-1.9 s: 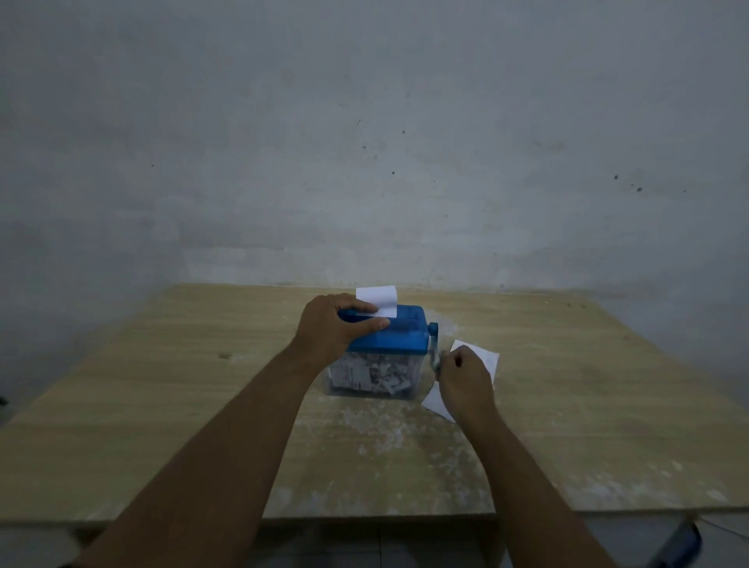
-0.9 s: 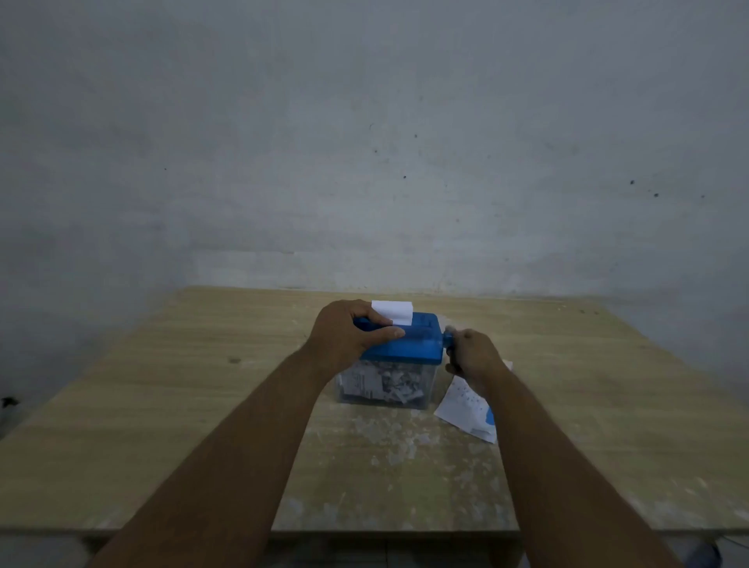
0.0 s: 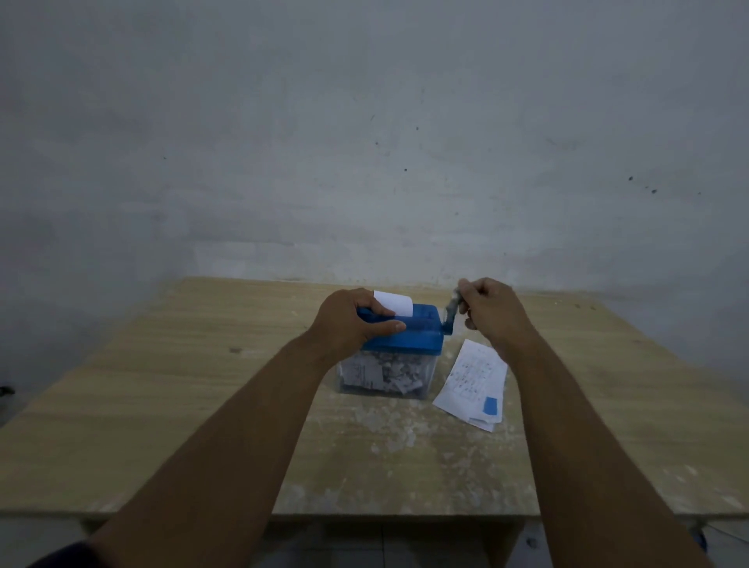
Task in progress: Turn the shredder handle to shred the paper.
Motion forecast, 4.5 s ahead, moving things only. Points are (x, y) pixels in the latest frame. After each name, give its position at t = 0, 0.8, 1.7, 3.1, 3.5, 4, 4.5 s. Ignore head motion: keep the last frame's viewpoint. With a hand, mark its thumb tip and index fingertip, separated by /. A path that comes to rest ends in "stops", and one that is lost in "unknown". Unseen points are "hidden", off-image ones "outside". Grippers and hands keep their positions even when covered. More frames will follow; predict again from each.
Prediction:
right hand: (462, 279)/(457, 298) (471, 333)/(463, 345) (457, 353)/(452, 361) (455, 346)/(451, 356) (478, 330)/(467, 336) (458, 284)/(456, 303) (460, 361)/(459, 373)

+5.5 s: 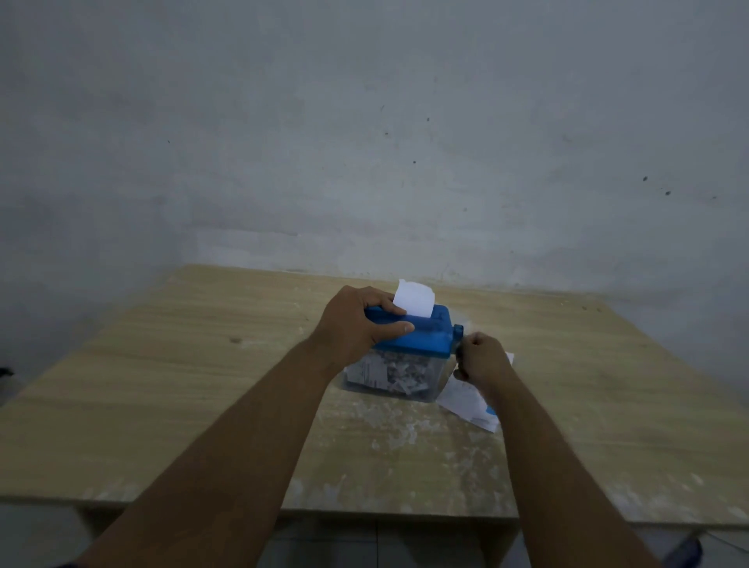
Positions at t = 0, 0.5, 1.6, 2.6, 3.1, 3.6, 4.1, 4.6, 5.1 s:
white paper slip: (414, 299) (417, 297) (425, 301) (426, 312) hidden hidden hidden hidden hidden
right hand: (462, 340)/(456, 350) (478, 346)/(472, 357) (474, 357)/(466, 367) (470, 360)/(462, 374) (485, 292)/(475, 308) (465, 332)/(466, 342) (494, 310)/(480, 324) (468, 341)/(463, 355) (460, 414)/(465, 396)

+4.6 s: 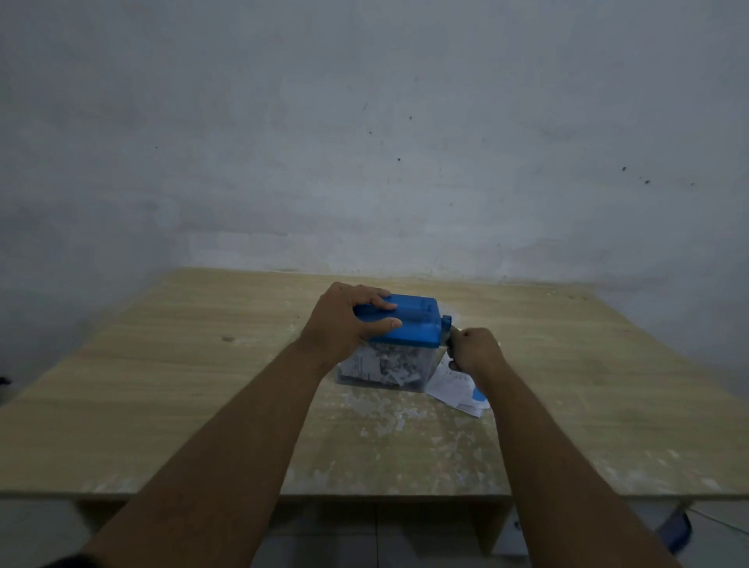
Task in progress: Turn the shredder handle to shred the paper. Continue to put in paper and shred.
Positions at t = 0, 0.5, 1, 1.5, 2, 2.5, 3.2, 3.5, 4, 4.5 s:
white handwritten receipt: (460, 381) (460, 381) (475, 366) (466, 372) (462, 376) (424, 343) (410, 252) (393, 271) (387, 279) (383, 286)
left hand: (398, 321)/(394, 305) (396, 321)/(392, 313) (406, 376)/(422, 404) (412, 390)/(421, 408) (386, 388)/(407, 415) (394, 306)/(410, 307) (384, 260)/(396, 246) (372, 284)/(384, 276) (389, 296)/(391, 287) (398, 309)/(390, 297)
right hand: (454, 331)/(449, 345) (446, 401)/(451, 383) (458, 382)/(455, 385) (454, 383)/(454, 385) (452, 385)/(452, 384) (432, 347)/(435, 350) (426, 262)/(420, 234) (411, 287)/(400, 267) (402, 297)/(394, 278) (455, 336)/(445, 335)

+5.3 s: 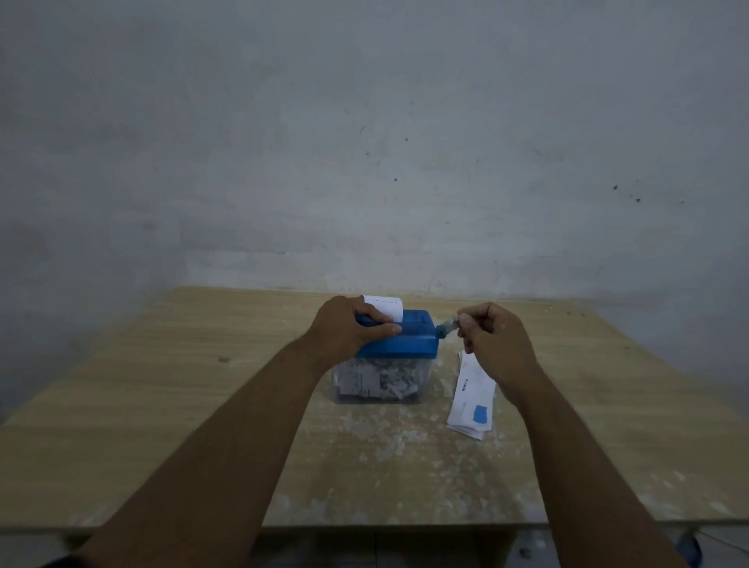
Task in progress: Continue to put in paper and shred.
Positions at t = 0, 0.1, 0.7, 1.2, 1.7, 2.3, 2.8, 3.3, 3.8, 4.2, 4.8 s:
left hand: (396, 327)/(393, 322) (395, 327)/(392, 322) (401, 331)/(394, 323) (399, 333)/(395, 323) (401, 334)/(395, 324) (400, 334)/(395, 323) (403, 336)/(398, 326) (405, 339)/(397, 329) (401, 338)/(399, 325) (409, 338)/(401, 327) (409, 339)/(405, 327)
right hand: (466, 317)/(460, 320) (461, 300)/(456, 305) (452, 363)/(447, 381) (464, 307)/(456, 315) (447, 341)/(445, 358) (469, 317)/(457, 326) (445, 325)/(448, 347) (470, 353)/(459, 369) (459, 284)/(454, 307) (452, 349)/(449, 360) (476, 303)/(464, 325)

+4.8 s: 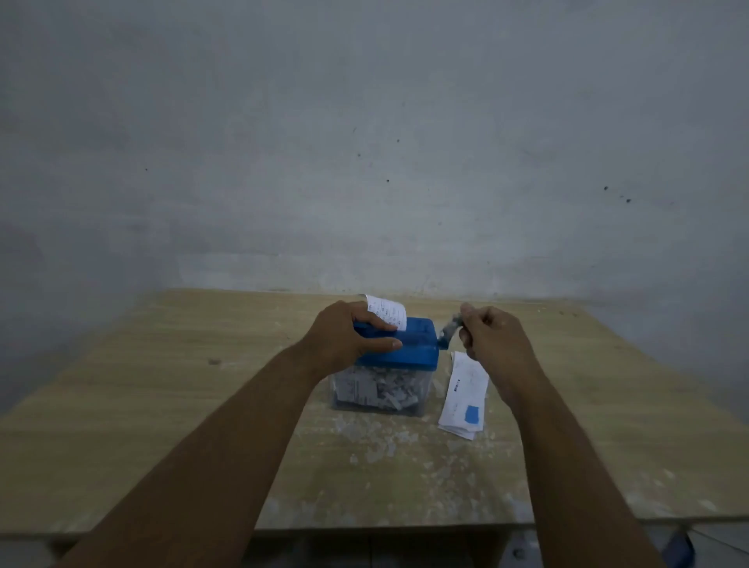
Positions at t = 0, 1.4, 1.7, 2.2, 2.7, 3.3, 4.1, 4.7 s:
white handwritten receipt: (387, 312) (388, 304) (392, 304) (397, 295) (401, 303) (403, 305) (406, 315) (408, 320)
right hand: (466, 303)/(454, 325) (464, 315)/(455, 328) (453, 288)/(447, 312) (457, 370)/(459, 393) (466, 300)/(463, 318) (457, 372)/(452, 383) (452, 307)/(454, 323) (476, 356)/(468, 374)

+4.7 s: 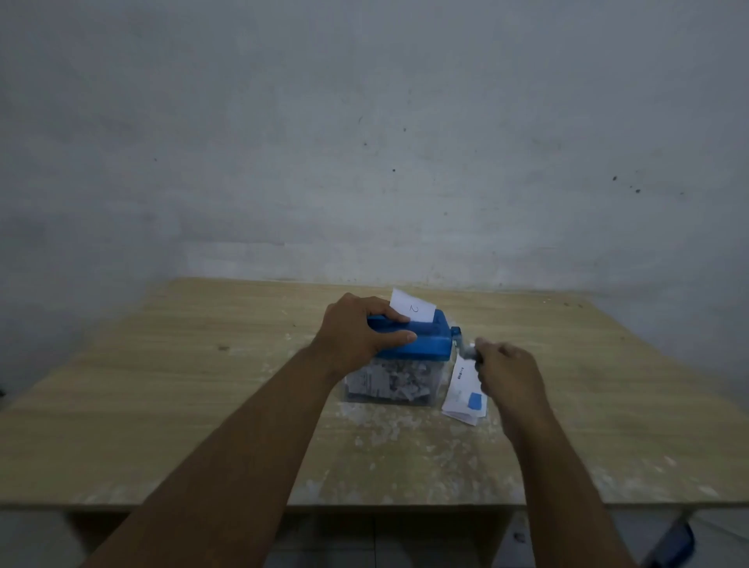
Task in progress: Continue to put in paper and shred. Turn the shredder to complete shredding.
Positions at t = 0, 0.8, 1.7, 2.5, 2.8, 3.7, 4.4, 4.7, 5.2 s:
blue-lidded hand-crank paper shredder: (397, 357) (399, 359) (399, 356) (391, 344) stops
white receipt with dark printed logo: (466, 385) (466, 385) (466, 385) (466, 385) (466, 385) (466, 385) (470, 378) (471, 374) (480, 367)
left hand: (412, 334)/(405, 319) (411, 336)/(406, 318) (412, 336)/(408, 317) (408, 357)/(411, 345) (381, 337)/(395, 327) (393, 314)/(379, 303) (386, 318)/(389, 308) (386, 319)/(389, 310) (402, 325)/(415, 314)
right hand: (480, 342)/(472, 361) (463, 361)/(461, 379) (455, 329)/(455, 338) (469, 401)/(461, 385) (467, 402)/(459, 387) (452, 401)/(458, 384) (447, 407)/(453, 389) (456, 395)/(451, 398) (476, 368)/(470, 368)

